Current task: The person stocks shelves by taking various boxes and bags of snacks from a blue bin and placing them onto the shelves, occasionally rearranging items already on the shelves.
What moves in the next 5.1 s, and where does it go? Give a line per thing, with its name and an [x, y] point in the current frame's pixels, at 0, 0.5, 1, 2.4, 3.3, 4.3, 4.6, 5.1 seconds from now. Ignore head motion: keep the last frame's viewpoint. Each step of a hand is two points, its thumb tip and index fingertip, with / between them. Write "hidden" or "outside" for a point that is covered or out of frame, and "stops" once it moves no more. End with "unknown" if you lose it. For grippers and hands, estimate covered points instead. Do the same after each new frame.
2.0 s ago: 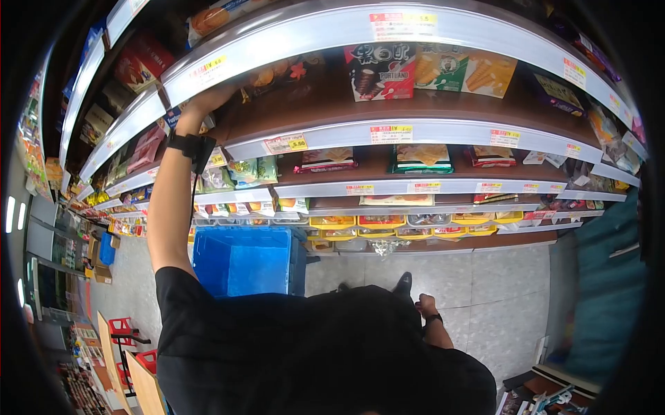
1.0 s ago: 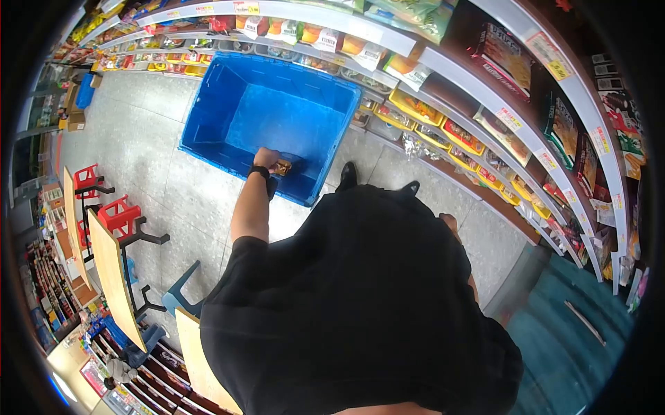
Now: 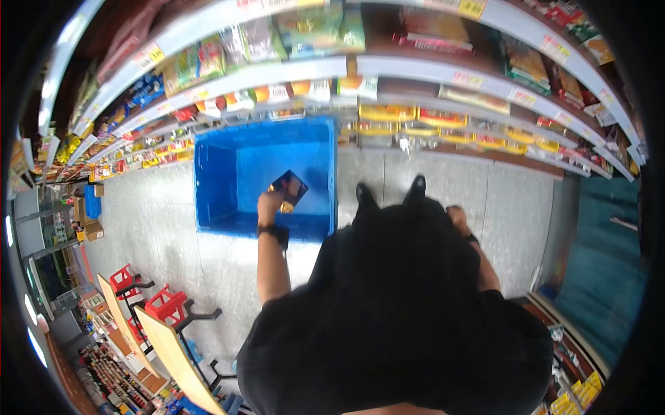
gold biscuit bag: [288, 191] [225, 151] hidden outside outside stops
left hand: [280, 192]/[274, 196] [176, 221]/[183, 208] outside outside outside [340, 199]/[327, 191] [338, 201]/[327, 192] [416, 177]/[408, 159]
right hand: [444, 213]/[447, 214] [449, 192]/[448, 196] [464, 198]/[462, 203] [449, 211]/[448, 213] [448, 214]/[448, 216] [444, 233]/[444, 234] [447, 233]/[449, 232] [467, 278]/[463, 282]

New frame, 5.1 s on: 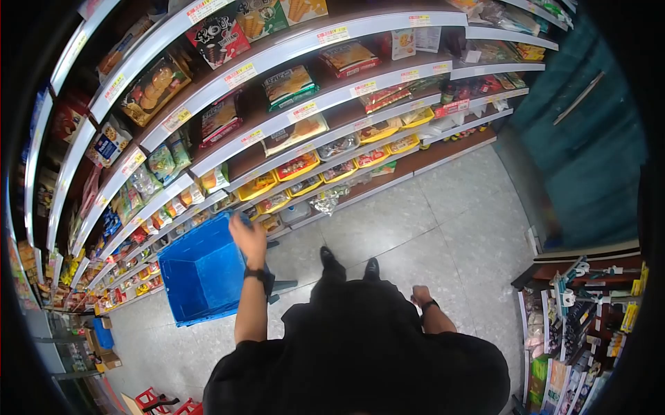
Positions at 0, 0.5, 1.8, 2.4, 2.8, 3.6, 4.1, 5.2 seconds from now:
magenta cracker pack: [221, 119] [220, 117] [221, 124] [222, 120] [219, 119] [205, 255] [242, 286] [244, 290]
red cracker pack: [349, 59] [349, 59] [349, 59] [349, 59] [350, 60] [345, 69] [243, 228] [210, 258]
left hand: [254, 222]/[238, 213] [238, 124]/[215, 109] [232, 123]/[227, 114] [236, 120]/[231, 110] [225, 131]/[224, 115] [199, 258]/[199, 256] [241, 284]/[244, 285] [202, 260]/[203, 261]
right hand: [414, 287]/[412, 293] [397, 291]/[400, 290] [377, 235]/[382, 237] [352, 96]/[349, 97] [371, 55]/[379, 52] [375, 64]/[379, 73] [265, 212]/[269, 216] [227, 243]/[231, 236]

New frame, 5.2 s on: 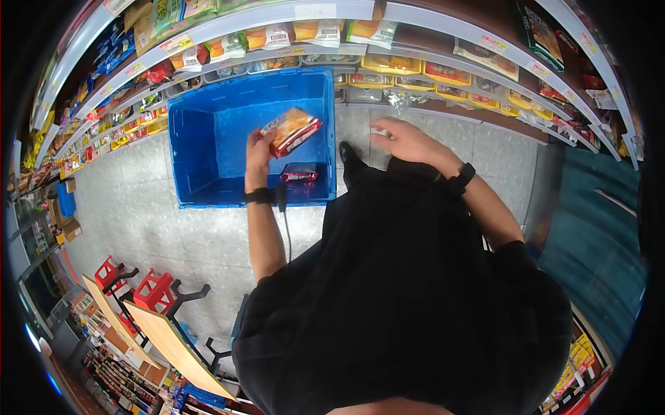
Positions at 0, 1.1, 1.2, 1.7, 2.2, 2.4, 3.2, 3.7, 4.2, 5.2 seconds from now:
red cracker pack: [292, 131] [304, 163] [305, 163] [304, 170] [302, 167] [302, 167] [302, 167] [302, 167] [302, 167] hidden
cream and brown biscuit pack: [486, 58] [486, 58] [486, 58] [486, 58] [486, 58] [486, 58] [490, 63] [502, 73] [456, 103] [290, 126]
left hand: [274, 129]/[266, 128] [299, 153]/[286, 149] [301, 153]/[288, 147] [309, 156]/[303, 157] [312, 127]/[309, 123] [350, 136]/[352, 133] [469, 144]/[464, 139] [474, 115]/[465, 111] [431, 88]/[432, 93] [289, 128]/[292, 126]
right hand: [378, 136]/[376, 124] [465, 208]/[466, 207] [463, 191]/[465, 192] [457, 179]/[457, 180] [451, 172]/[450, 173] [471, 144]/[467, 145] [526, 77]/[520, 78] [532, 88]/[529, 95] [499, 97]/[498, 105] [452, 194]/[453, 193]

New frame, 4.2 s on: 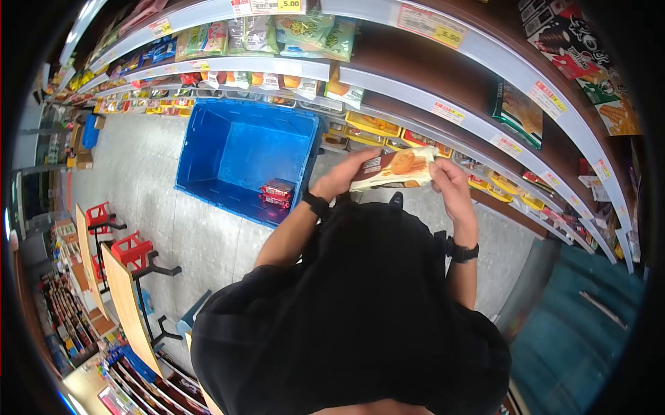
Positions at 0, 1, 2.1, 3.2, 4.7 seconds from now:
cream and brown biscuit pack: [395, 168] [280, 155] [287, 142] stops
red rice cracker bag: [538, 183] hidden hidden [533, 178] [437, 193]
left hand: [375, 150]/[383, 155] [277, 157]/[281, 157] [304, 146]/[307, 147] [384, 192]/[383, 189] [437, 213]/[439, 203]
right hand: [435, 167]/[433, 175] [407, 261]/[409, 261] [424, 233]/[422, 236] [552, 189]/[551, 185] [575, 212]/[567, 203]

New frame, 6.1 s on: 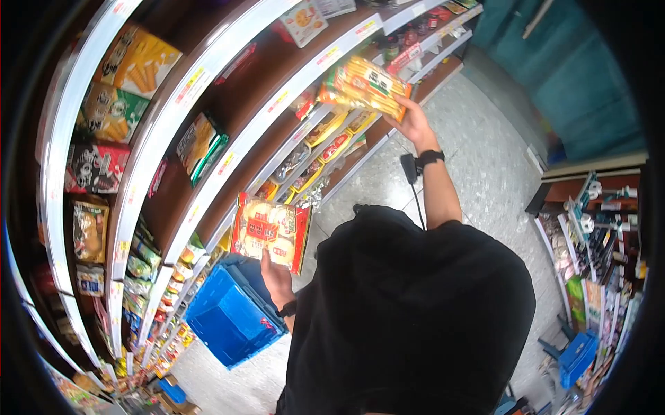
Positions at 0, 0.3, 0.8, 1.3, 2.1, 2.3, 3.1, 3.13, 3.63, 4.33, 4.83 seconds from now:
red rice cracker bag: [270, 232] [280, 227] [269, 276] [246, 322] [251, 313] [250, 311] [254, 306] stops
orange and green rice cracker bags: [366, 88] [346, 151] [293, 223] [252, 275] [250, 294] [241, 294] [239, 305] [239, 306] [249, 320] [237, 317] [242, 316]
left hand: [265, 251]/[268, 239] [269, 250]/[269, 240] [253, 302]/[252, 291] [230, 333]/[235, 330] [237, 321]/[243, 320] [238, 322]/[244, 325] [217, 330]/[218, 325] [217, 332]/[217, 326] [238, 334]/[241, 332] [221, 319]/[226, 314] [203, 297]/[206, 294]
right hand: [397, 97]/[389, 92] [378, 147]/[368, 145] [298, 203]/[290, 204] [241, 268]/[242, 267] [226, 295]/[233, 287] [218, 297]/[224, 290] [204, 310]/[211, 305] [204, 308]/[211, 304] [282, 243]/[294, 237] [303, 272]/[320, 266] [329, 263]/[334, 262]

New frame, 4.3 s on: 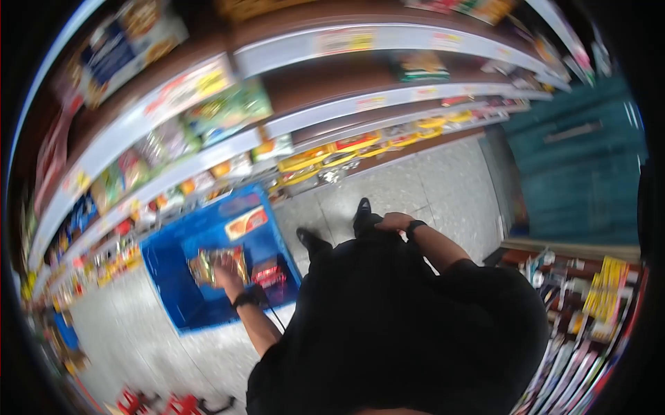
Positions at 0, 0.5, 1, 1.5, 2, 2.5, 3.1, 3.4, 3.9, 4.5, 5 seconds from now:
left hand: [216, 259]/[219, 255] [244, 213]/[246, 211] [363, 183]/[361, 184] [343, 230]/[338, 226] [367, 229]/[362, 225] [362, 261]/[359, 260] [365, 283]/[363, 282] [362, 332]/[359, 332] [351, 306]/[352, 306] [313, 302]/[309, 300] [278, 311]/[278, 310]
right hand: [377, 227]/[388, 227] [400, 228]/[399, 228] [437, 197]/[438, 202] [457, 162]/[454, 166] [467, 132]/[464, 131] [448, 168]/[445, 171] [446, 239]/[444, 237] [443, 260]/[443, 258] [418, 229]/[418, 227] [404, 220]/[406, 221] [360, 232]/[362, 233]

